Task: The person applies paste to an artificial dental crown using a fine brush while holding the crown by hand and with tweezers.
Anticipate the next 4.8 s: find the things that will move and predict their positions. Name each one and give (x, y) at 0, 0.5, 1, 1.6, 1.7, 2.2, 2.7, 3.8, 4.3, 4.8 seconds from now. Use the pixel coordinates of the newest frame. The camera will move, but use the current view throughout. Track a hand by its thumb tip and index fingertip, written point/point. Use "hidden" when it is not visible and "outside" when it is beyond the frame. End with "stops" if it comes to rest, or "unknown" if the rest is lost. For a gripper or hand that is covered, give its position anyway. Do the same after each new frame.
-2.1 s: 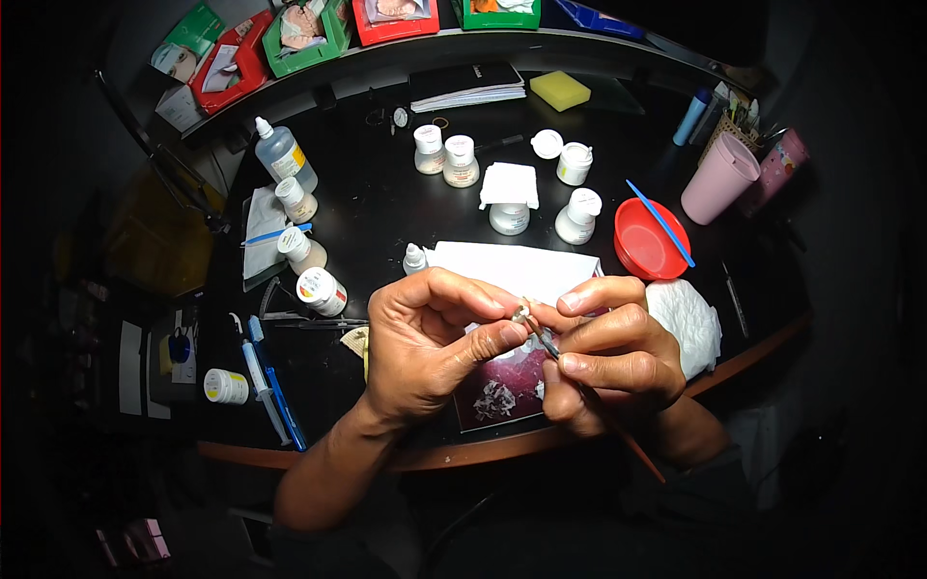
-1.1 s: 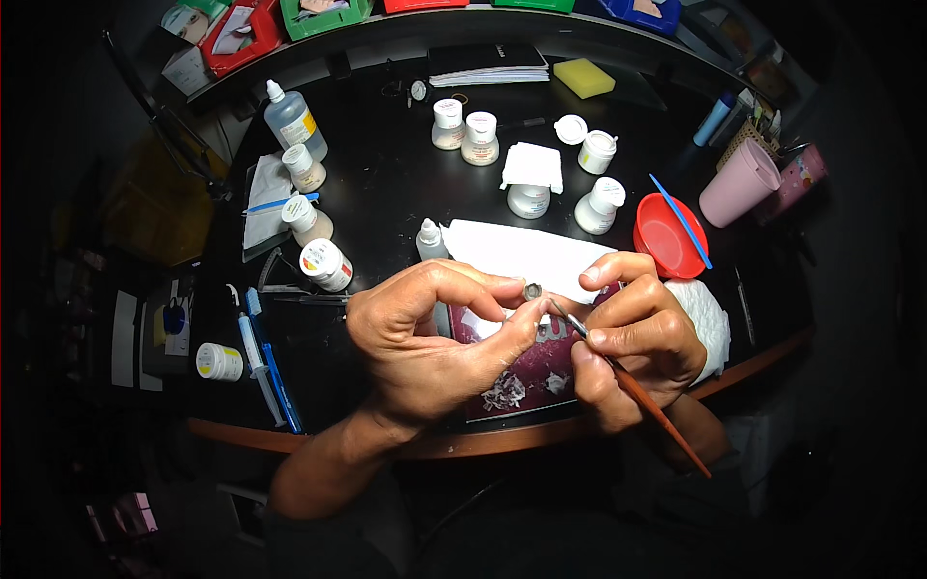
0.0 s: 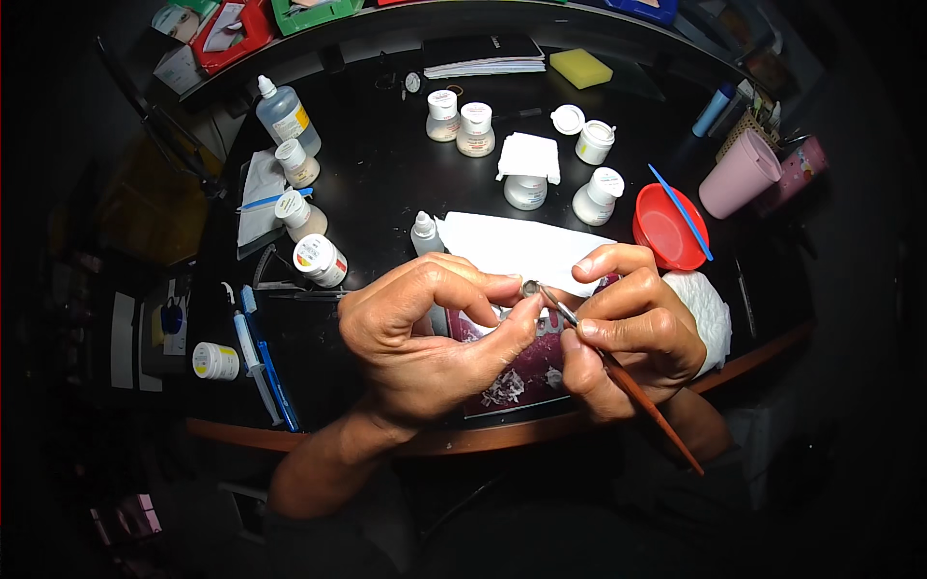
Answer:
small white dental crown: (530, 288) (531, 289) (531, 289) (543, 287) (541, 280) (545, 288) (543, 293) (543, 291) (523, 260) (480, 181)
fine brush with brown wooden handle: (618, 375) (620, 376) (621, 376) (630, 376) (629, 373) (625, 382) (617, 385) (623, 388) (642, 390) (570, 400)
left hand: (532, 300)/(495, 308) (527, 304)/(486, 315) (526, 305)/(486, 315) (542, 302)/(502, 303) (541, 300)/(504, 289) (535, 299)/(517, 281) (538, 307)/(515, 283) (537, 309)/(523, 287) (508, 275)/(497, 253) (477, 212)/(476, 192)
right hand: (565, 333)/(586, 328) (569, 326)/(589, 327) (567, 328)/(590, 329) (577, 327)/(605, 326) (576, 325)/(605, 324) (568, 331)/(597, 331) (565, 337)/(587, 337) (564, 341)/(596, 341) (590, 338)/(618, 335) (519, 373)/(521, 361)

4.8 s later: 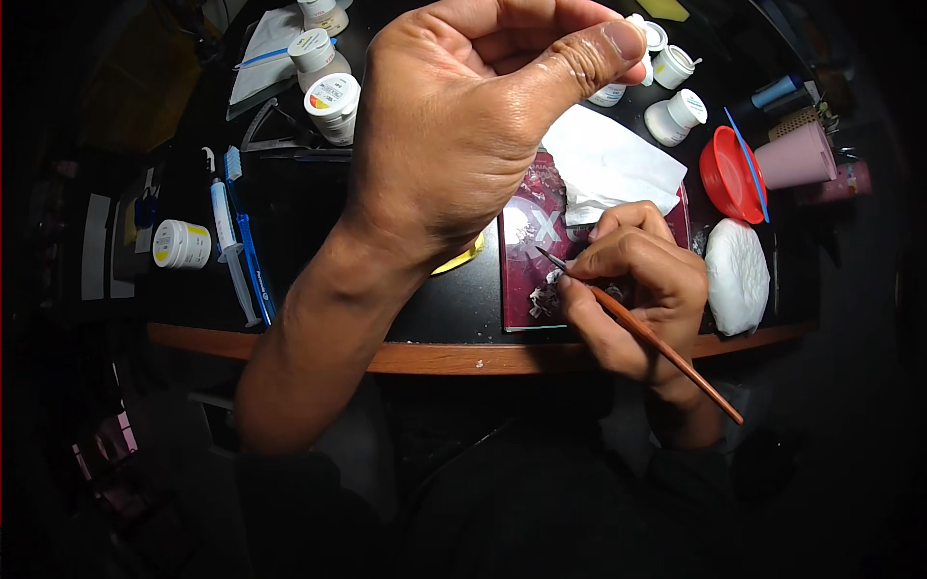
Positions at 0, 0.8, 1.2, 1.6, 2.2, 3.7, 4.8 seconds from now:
small white dental crown: (636, 26) (653, 43) (661, 52) (669, 55) (647, 64) (645, 121) (642, 139)
fine brush with brown wooden handle: (639, 327) (630, 307) (634, 306) (633, 314) (683, 314) (764, 276) (743, 295)
left hand: (630, 55)/(615, 40) (626, 44)/(616, 30) (615, 64)/(618, 37) (612, 61)/(611, 34) (632, 73)/(627, 55) (626, 138)/(634, 110) (631, 144)/(625, 123)
right hand: (579, 283)/(588, 269) (562, 265)/(566, 252) (572, 267)/(574, 254) (569, 270)/(573, 256) (634, 258)/(643, 243) (732, 193)/(758, 186) (693, 216)/(752, 203)

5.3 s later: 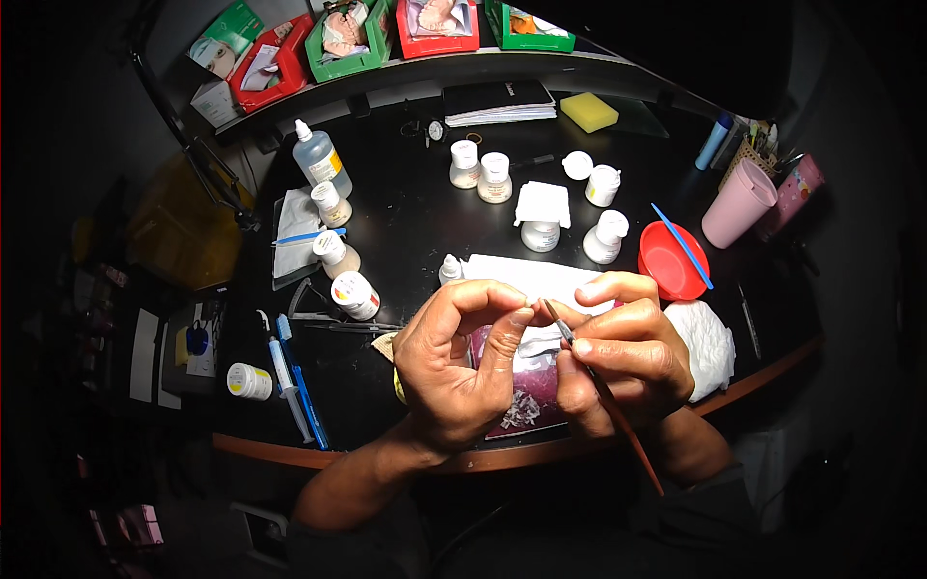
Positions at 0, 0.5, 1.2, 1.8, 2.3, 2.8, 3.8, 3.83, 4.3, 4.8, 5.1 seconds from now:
right hand: (560, 351)/(579, 337) (559, 356)/(578, 336) (542, 370)/(564, 349) (543, 375)/(565, 350) unknown

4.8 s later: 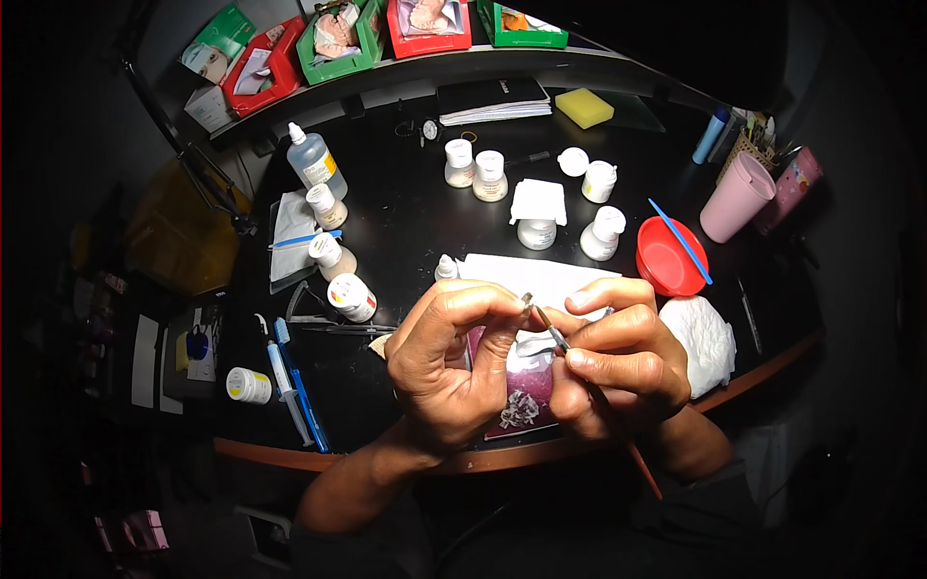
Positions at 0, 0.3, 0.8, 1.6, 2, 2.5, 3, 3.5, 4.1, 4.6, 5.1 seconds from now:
right hand: (554, 360)/(570, 353) (550, 360)/(565, 354) (548, 363)/(566, 351) (558, 359)/(584, 348) (564, 359)/(593, 353) (555, 350)/(586, 348) (563, 342)/(582, 338) (563, 342)/(582, 342) (553, 347)/(572, 348) stops

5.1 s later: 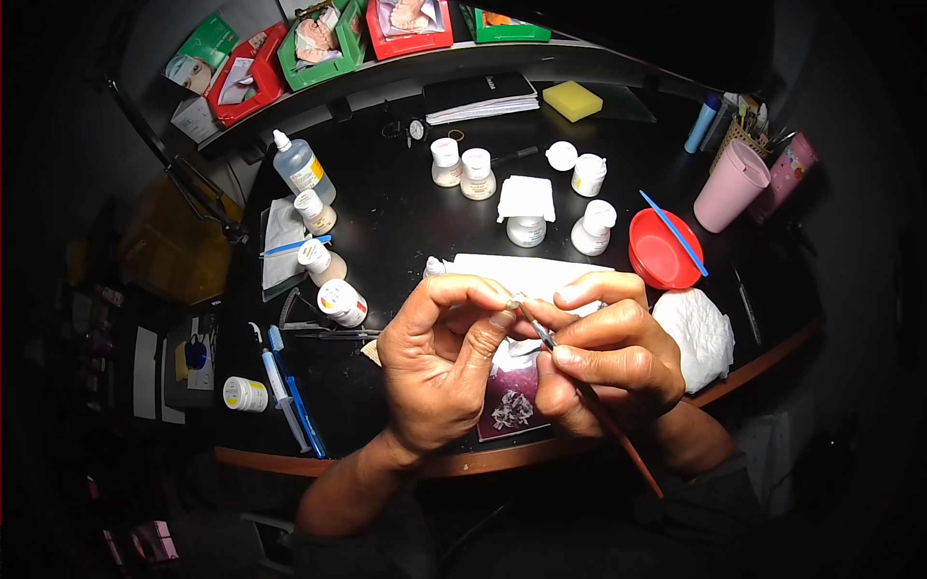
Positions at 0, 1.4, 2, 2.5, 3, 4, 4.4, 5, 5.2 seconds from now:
small white dental crown: (514, 301) (510, 301) (511, 302) (509, 296) (530, 312) stops
fine brush with brown wooden handle: (591, 398) (586, 393) (588, 395) (598, 389) (652, 316) (653, 318) (653, 318) (659, 313) (661, 319)
left hand: (512, 313)/(497, 298) (503, 308)/(498, 295) (502, 308)/(498, 294) (504, 305)/(502, 290) (519, 309)/(523, 305) unknown
right hand: (536, 351)/(556, 349) (538, 353)/(555, 347) (537, 355)/(553, 350) (550, 345)/(569, 342) (605, 305)/(609, 296) (607, 310)/(611, 310) (607, 309)/(616, 310) (622, 305)/(627, 292) (622, 308)/(623, 294)

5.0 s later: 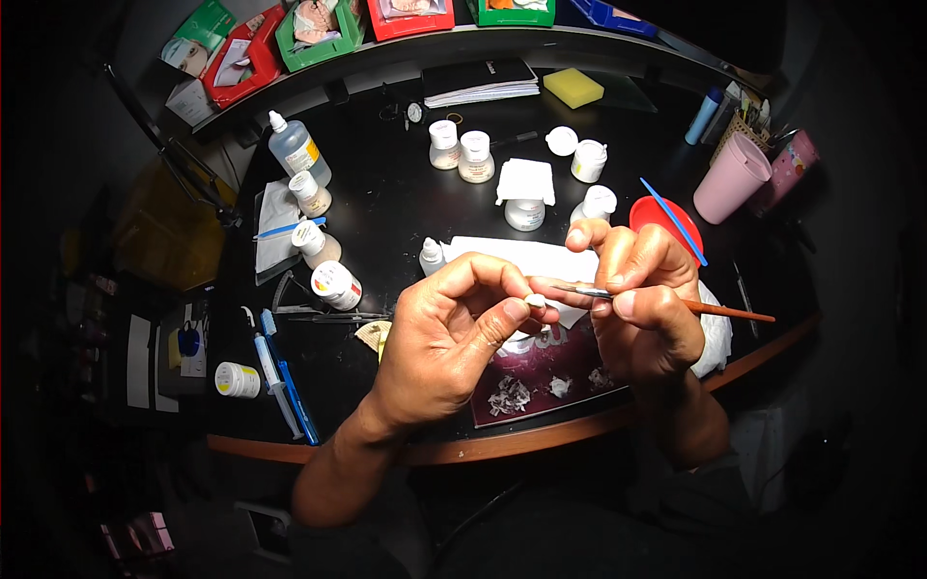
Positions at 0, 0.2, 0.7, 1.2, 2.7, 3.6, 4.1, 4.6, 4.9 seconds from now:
small white dental crown: (535, 301) (531, 302) (417, 205) (451, 201) (475, 248) (488, 270) (503, 282) (494, 273) (466, 253)
fine brush with brown wooden handle: (662, 301) (664, 307) (574, 393) (569, 390) (621, 301) (604, 318) (608, 293) (612, 303) (612, 326)
left hand: (523, 301)/(531, 291) (519, 303)/(523, 290) (406, 219)/(408, 206) (452, 259)/(446, 256) (465, 258)/(465, 244) (485, 269)/(478, 253) (490, 280)/(492, 278) (491, 273)/(481, 257) (452, 258)/(471, 256)
right hand: (625, 292)/(630, 279) (624, 295)/(626, 281) (524, 377)/(524, 369) (518, 370)/(515, 362) (569, 254)/(573, 237) (528, 281)/(552, 248) (529, 292)/(547, 247) (530, 299)/(552, 255) (558, 290)/(560, 260)

